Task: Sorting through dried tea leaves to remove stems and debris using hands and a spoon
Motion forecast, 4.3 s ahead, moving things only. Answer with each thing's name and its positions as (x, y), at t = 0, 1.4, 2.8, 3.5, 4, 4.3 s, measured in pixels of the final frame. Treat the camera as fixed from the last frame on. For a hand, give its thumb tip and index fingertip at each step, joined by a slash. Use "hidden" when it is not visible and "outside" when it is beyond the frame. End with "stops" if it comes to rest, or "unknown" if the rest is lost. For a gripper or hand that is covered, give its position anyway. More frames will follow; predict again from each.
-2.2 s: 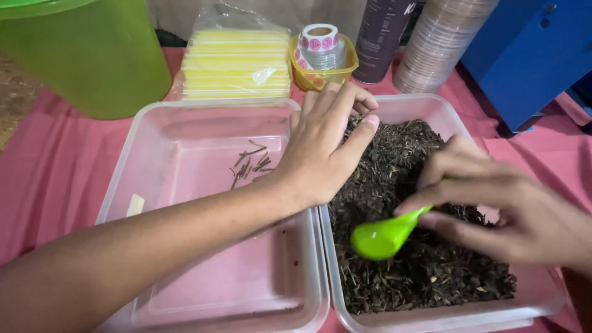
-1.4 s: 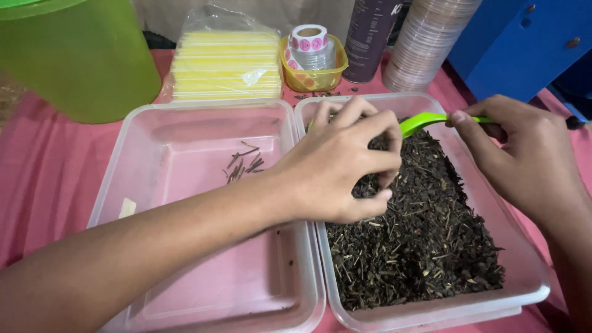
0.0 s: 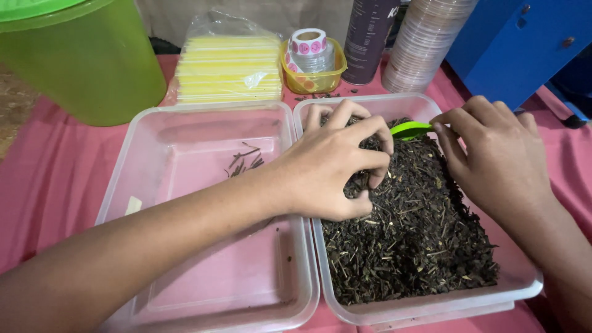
green plastic spoon: (418, 129) (498, 226) (439, 199) (460, 240) (414, 216) (434, 176)
left hand: (367, 200)/(368, 187) (369, 204)/(382, 216) (379, 179)/(385, 164) (383, 187)/(389, 169) (387, 186)/(388, 169) (384, 197)/(392, 165)
right hand: (437, 127)/(451, 133) (512, 222)/(502, 206) (453, 190)/(456, 210) (480, 243)/(498, 242) (429, 207)/(423, 210) (450, 148)/(448, 162)

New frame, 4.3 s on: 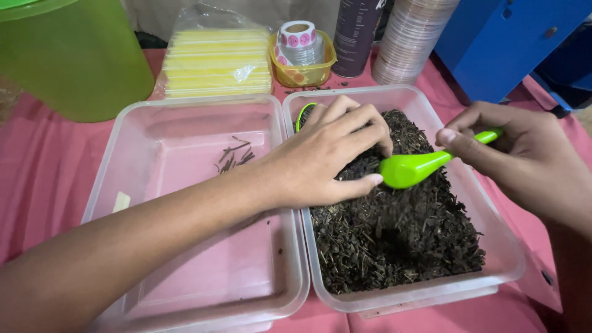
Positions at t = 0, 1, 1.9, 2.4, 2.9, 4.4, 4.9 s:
green plastic spoon: (427, 163) (397, 123) (389, 127) (389, 128) (387, 125) (436, 217) (431, 191)
left hand: (379, 184)/(386, 152) (377, 174)/(405, 128) (383, 179)/(397, 115) (382, 177)/(399, 115) (384, 178)/(398, 112) (377, 166)/(392, 108) (380, 162)/(394, 111)
right hand: (443, 135)/(441, 148) (440, 145)/(446, 149) (456, 219)/(446, 220) (388, 238)/(389, 230) (391, 234)/(386, 225) (442, 217)/(455, 212) (437, 189)/(437, 199)

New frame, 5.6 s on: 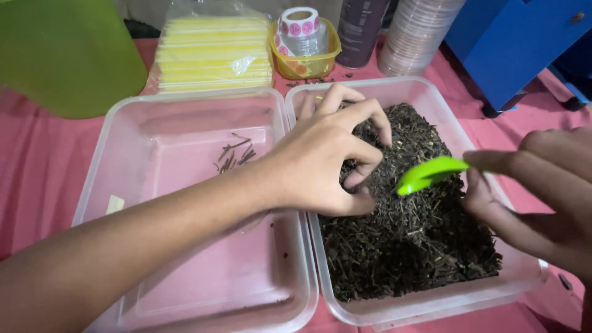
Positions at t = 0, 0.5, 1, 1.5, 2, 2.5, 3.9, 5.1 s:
green plastic spoon: (437, 169) (408, 161) (435, 147) (484, 108) (432, 137) (427, 137) stops
left hand: (363, 203)/(341, 186) (367, 185)/(351, 172) (360, 208)/(342, 191) (369, 192)/(354, 180) (374, 177)/(368, 166) (392, 171)/(385, 159) (388, 166)/(393, 159) (388, 172)/(389, 163)
right hand: (468, 174)/(465, 156) (435, 163)/(439, 154) (466, 140)/(469, 146) (505, 115)/(513, 107) (452, 136)/(457, 138) (407, 187)/(409, 158) (434, 158)/(442, 160) (421, 184)/(428, 178)

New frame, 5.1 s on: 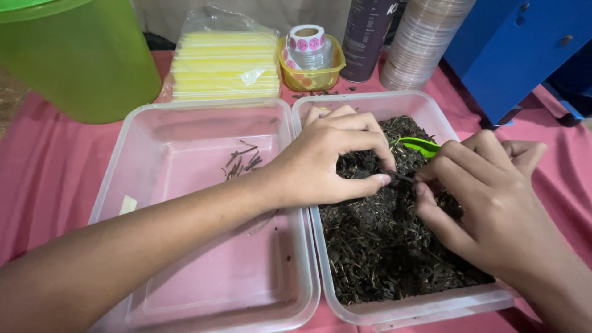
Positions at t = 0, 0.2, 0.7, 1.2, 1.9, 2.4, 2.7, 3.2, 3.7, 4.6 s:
left hand: (388, 180)/(389, 171) (388, 174)/(392, 166) (378, 160)/(373, 147) (366, 161)/(371, 144) (362, 161)/(381, 138) (375, 166)/(395, 135) (387, 168)/(391, 164) (392, 172)/(390, 165) (391, 168)/(383, 167) (394, 171)/(388, 163)
right hand: (419, 192)/(426, 186) (421, 183)/(428, 178) (419, 177)/(426, 171) (417, 180)/(426, 174) (426, 165)/(447, 177) (420, 170)/(438, 176) (412, 187)/(415, 177) (416, 182)/(425, 177) (416, 180)/(420, 171) (420, 179)/(418, 167)

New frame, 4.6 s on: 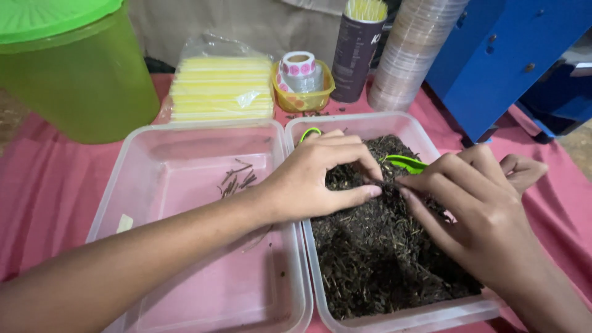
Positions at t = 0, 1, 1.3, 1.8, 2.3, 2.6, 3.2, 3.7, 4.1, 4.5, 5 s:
green plastic spoon: (410, 165) (410, 165) (410, 165) (410, 165) (410, 165) (410, 165) (417, 159) (410, 185) (392, 183) (421, 146) (380, 170)
pinch of thin tea stems: (390, 185) (393, 181) (373, 175) (243, 194) (238, 193) (245, 193) stops
left hand: (381, 188)/(375, 181) (382, 191)/(380, 178) (358, 182)/(357, 174) (229, 201)/(217, 204) (224, 201)/(216, 199) (254, 169)/(242, 166) (364, 175)/(364, 165) (356, 170)/(363, 162) (354, 163)/(361, 153) (356, 164)/(359, 157) (356, 166)/(358, 157)
right hand: (405, 195)/(403, 184) (401, 197)/(408, 186) (385, 196)/(385, 176) (257, 197)/(257, 192) (272, 149)/(281, 135) (393, 180)/(419, 149) (446, 169)/(458, 164) (426, 188)/(431, 191) (423, 187)/(415, 174) (449, 142)/(451, 137) (407, 179)/(392, 166)

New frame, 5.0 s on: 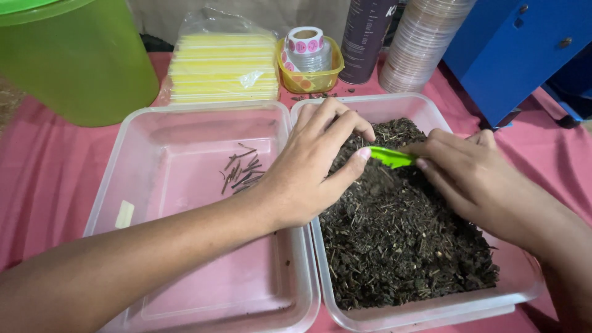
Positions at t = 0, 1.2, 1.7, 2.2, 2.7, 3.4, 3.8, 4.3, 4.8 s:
green plastic spoon: (394, 157) (453, 167) (431, 155) (436, 159) (430, 143) (433, 169) (417, 178) (472, 186) (467, 244)
left hand: (368, 153)/(370, 143) (367, 154)/(370, 141) (384, 171)/(386, 159) unknown
right hand: (421, 167)/(405, 153) (469, 161)/(458, 170) (454, 159)/(435, 147) (449, 155)/(440, 146) (473, 126)/(454, 135) (437, 161)/(427, 160) (461, 173)/(426, 148) (479, 170)/(453, 154) (466, 221)/(441, 217)

